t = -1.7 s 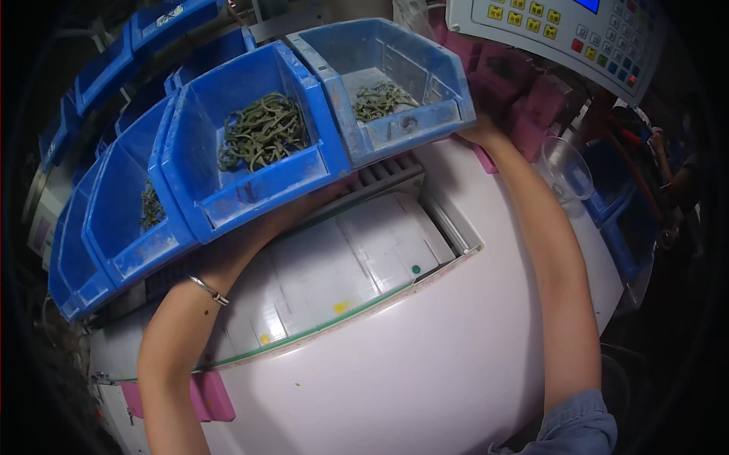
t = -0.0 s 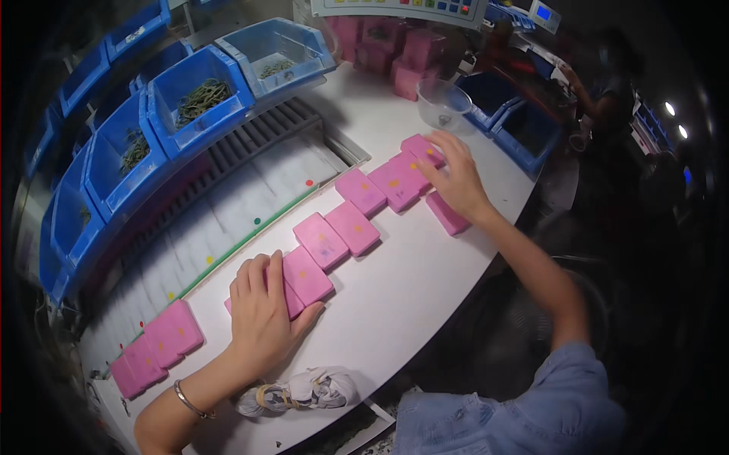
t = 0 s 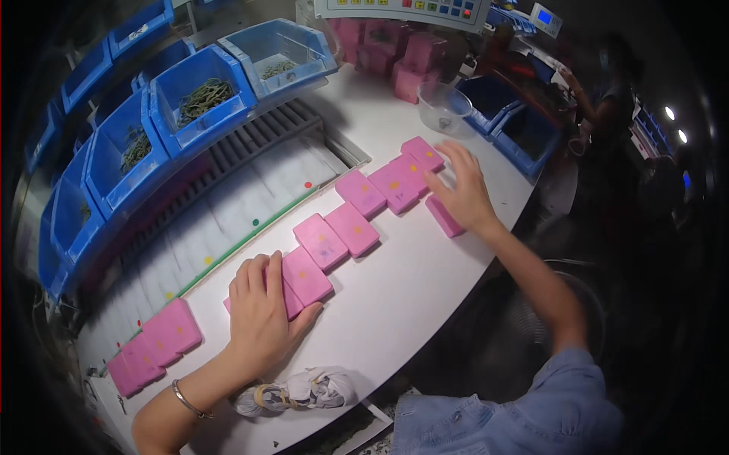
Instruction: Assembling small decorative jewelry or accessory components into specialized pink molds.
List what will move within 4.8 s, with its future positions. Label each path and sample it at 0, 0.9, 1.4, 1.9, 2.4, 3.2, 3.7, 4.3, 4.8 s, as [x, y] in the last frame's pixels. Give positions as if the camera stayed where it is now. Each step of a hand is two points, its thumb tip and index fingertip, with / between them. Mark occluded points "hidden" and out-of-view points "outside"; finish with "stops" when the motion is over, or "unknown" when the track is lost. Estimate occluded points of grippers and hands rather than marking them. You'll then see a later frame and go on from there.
pink rubber mold with green-stained cavity: [233, 304] [238, 305] [238, 305] [238, 305] [238, 305] [194, 387] [205, 428] [249, 454] [256, 449]
pink rubber mold: [285, 296] [272, 289] [265, 285] stops
pink rubber mold: [305, 276] [291, 266] stops
pink rubber mold: [321, 241] [321, 241] [315, 237] hidden hidden [292, 287] stops
pink rubber mold: [361, 193] [361, 193] [363, 207] [365, 223] [356, 227] [347, 235] stops
pink rubber mold: [395, 187] [395, 187] [387, 207] [379, 210] [377, 217] stops
pink rubber mold: [412, 174] [412, 174] [405, 190] [400, 193] stops
pink rubber mold: [423, 155] [422, 155] [415, 173] [414, 179] stops
pink rubber mold: [445, 215] [439, 146] [426, 149] [426, 156] [428, 153] [431, 159] stops
green wax ring piece: hidden hidden hidden hidden hidden hidden [211, 414] [233, 432] [243, 430]
left hand: [311, 309]/[277, 255] [324, 292]/[276, 234] [401, 229]/[364, 185] [382, 226]/[336, 188] [367, 246]/[322, 214] [193, 377]/[200, 339] [190, 407]/[233, 385] [197, 423]/[259, 415] [208, 413]/[271, 418]
right hand: [423, 186]/[434, 156] [444, 152]/[444, 138] [425, 160]/[424, 137] [423, 167]/[420, 141] [432, 158]/[428, 138] [249, 401]/[175, 358] [246, 443]/[211, 442] [236, 417]/[217, 409] [245, 421]/[240, 409]

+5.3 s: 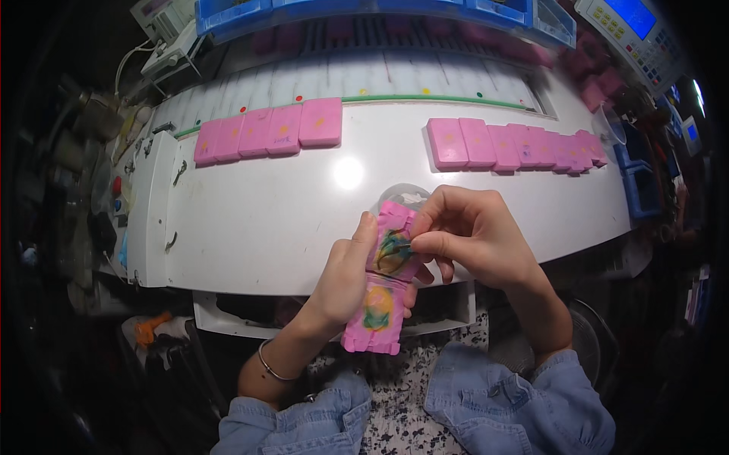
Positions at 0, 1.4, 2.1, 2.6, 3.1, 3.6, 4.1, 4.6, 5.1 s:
pink rubber mold with green-stained cavity: [385, 279] [391, 338] [398, 341] [388, 346] [388, 345] [382, 348] [370, 351] [373, 356] [373, 363]
green wax ring piece: [394, 251] [387, 294] [409, 314] [424, 333] [422, 329] [415, 335] [421, 316] [419, 318] [415, 321]
left hand: [367, 211]/[419, 256] [400, 306]/[400, 286] [415, 319]/[420, 304] [415, 315]/[420, 307] [413, 315]/[418, 305] [411, 319]/[409, 308] [409, 339]/[391, 319] [393, 338]/[392, 329] [388, 339]/[387, 330]
right hand: [416, 242]/[419, 236] [411, 305]/[419, 287] [437, 313]/[436, 329] [442, 314]/[440, 316] [439, 313]/[441, 300] [431, 316]/[427, 304] [448, 294]/[445, 291] [447, 295]/[443, 292] [441, 296]/[434, 295]

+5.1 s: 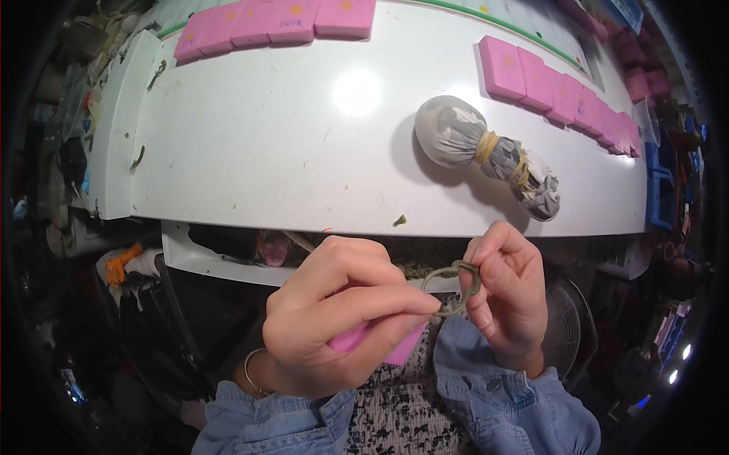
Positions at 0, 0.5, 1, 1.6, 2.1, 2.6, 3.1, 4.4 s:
pink rubber mold with green-stained cavity: [382, 336] [372, 330] [369, 335] [371, 329] [360, 280] [356, 230] hidden [367, 191]
green wax ring piece: [450, 289] [450, 297] [452, 301] [455, 299] [465, 209] hidden hidden hidden
tied cloth powder pouch: [486, 151] [486, 151] [486, 151] [486, 151] [486, 151] [486, 151] [486, 151] [477, 139]
left hand: [410, 309]/[415, 300] [414, 307]/[399, 284] [421, 318]/[416, 304] [422, 314]/[422, 305] [377, 244]/[376, 229] [333, 172]/[355, 180] [311, 146]/[336, 158] [299, 120]/[395, 142]
right hand: [487, 258]/[476, 254] [464, 299]/[483, 276] [473, 292]/[483, 277] [474, 289]/[488, 273] [514, 215]/[515, 185] outside unknown

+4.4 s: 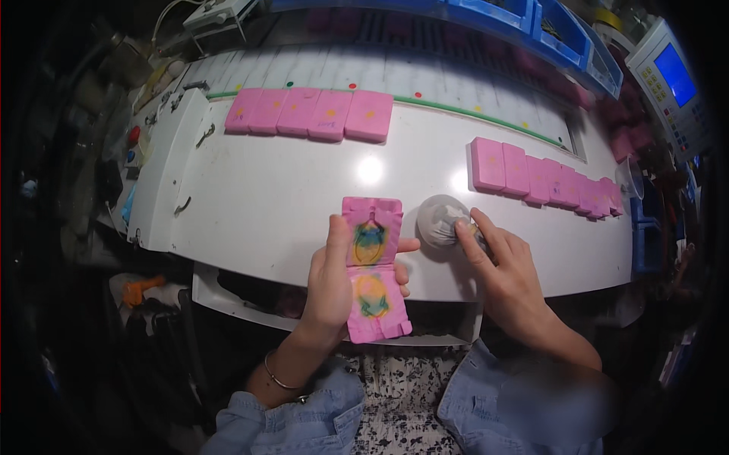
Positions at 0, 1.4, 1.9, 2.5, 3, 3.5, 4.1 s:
pink rubber mold with green-stained cavity: [374, 268] [397, 256] [398, 240] [420, 248] [361, 228] [241, 67] [204, 64]
tied cloth powder pouch: [458, 230] [442, 243] [418, 275] [473, 245] stops
left hand: [330, 215]/[396, 233] [357, 206]/[414, 224] [349, 205]/[404, 211] [370, 235]/[409, 223] [332, 197]/[370, 193] [242, 70]/[241, 71] [261, 60]/[244, 56]
right hand: [485, 273]/[460, 226] [474, 292]/[450, 247] [463, 318]/[423, 270] [433, 264]/[443, 219] [387, 226]/[385, 199] [355, 236]/[346, 220] [344, 250]/[339, 237]

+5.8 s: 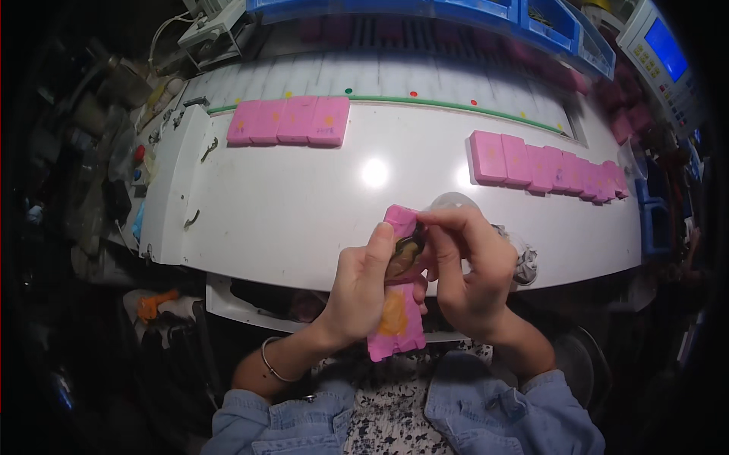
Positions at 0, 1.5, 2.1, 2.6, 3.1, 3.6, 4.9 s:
pink rubber mold with yellow-stained cavity: [399, 284] [406, 319] [409, 327] [399, 328] [381, 335] [255, 321] [358, 381]
green wax ring piece: [403, 255] [429, 268] [419, 301] [428, 319] [416, 311] [228, 286] [378, 361]
white drawer with wax scraps: [330, 312] [330, 312] [330, 312] [330, 312] [330, 312] [341, 303] [347, 313]
left hand: [378, 218]/[427, 250] [409, 272]/[426, 261] [424, 310]/[430, 296] [427, 314]/[435, 297] [407, 316]/[412, 299] [246, 297]/[239, 284] [381, 371]/[398, 337]
right hand: [430, 228]/[428, 216] [459, 277]/[464, 261] [453, 301]/[452, 303] [461, 312]/[472, 325] [444, 318]/[438, 304] [316, 319]/[315, 312] [414, 366]/[413, 348]

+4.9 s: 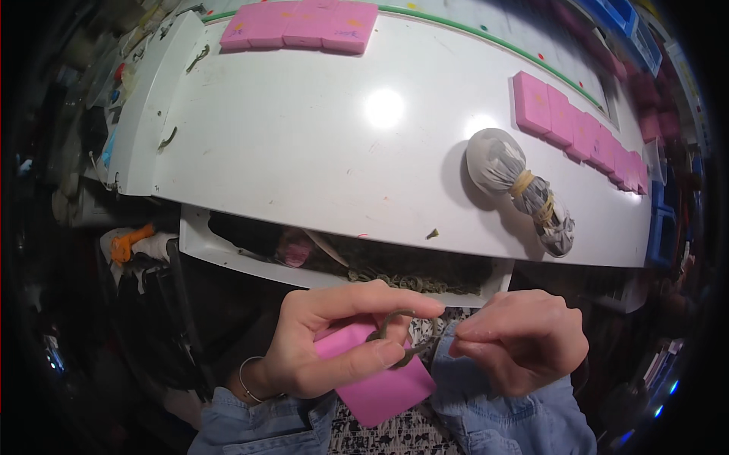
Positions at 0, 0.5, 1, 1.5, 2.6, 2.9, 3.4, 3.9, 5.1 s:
pink rubber mold with yellow-stained cavity: [374, 373] [383, 376] [385, 364] [388, 358] [390, 304] [389, 304] [385, 307] [383, 310] [373, 304]
green wax ring piece: [395, 337] [416, 342] [414, 335] [418, 329] [436, 317] [437, 319] [431, 323] [426, 320] [421, 318]
small metal blade: [449, 336] [448, 323] [456, 321] [457, 309] [450, 320] [459, 312] [449, 312] [446, 307] [441, 329]
left hand: [399, 353]/[423, 306] [406, 359]/[438, 308] [419, 351]/[428, 303] [420, 341]/[431, 301] [416, 325]/[430, 306] [411, 324]/[428, 308] [404, 326]/[422, 310] [406, 329]/[417, 313] [393, 326]/[411, 311]
right hand: [444, 349]/[450, 327] [454, 330]/[465, 305] [460, 330]/[473, 303] [464, 318]/[474, 294] [425, 329]/[459, 310] [436, 326]/[461, 310] [420, 329]/[444, 312] [417, 327]/[440, 308] [423, 334]/[431, 319]

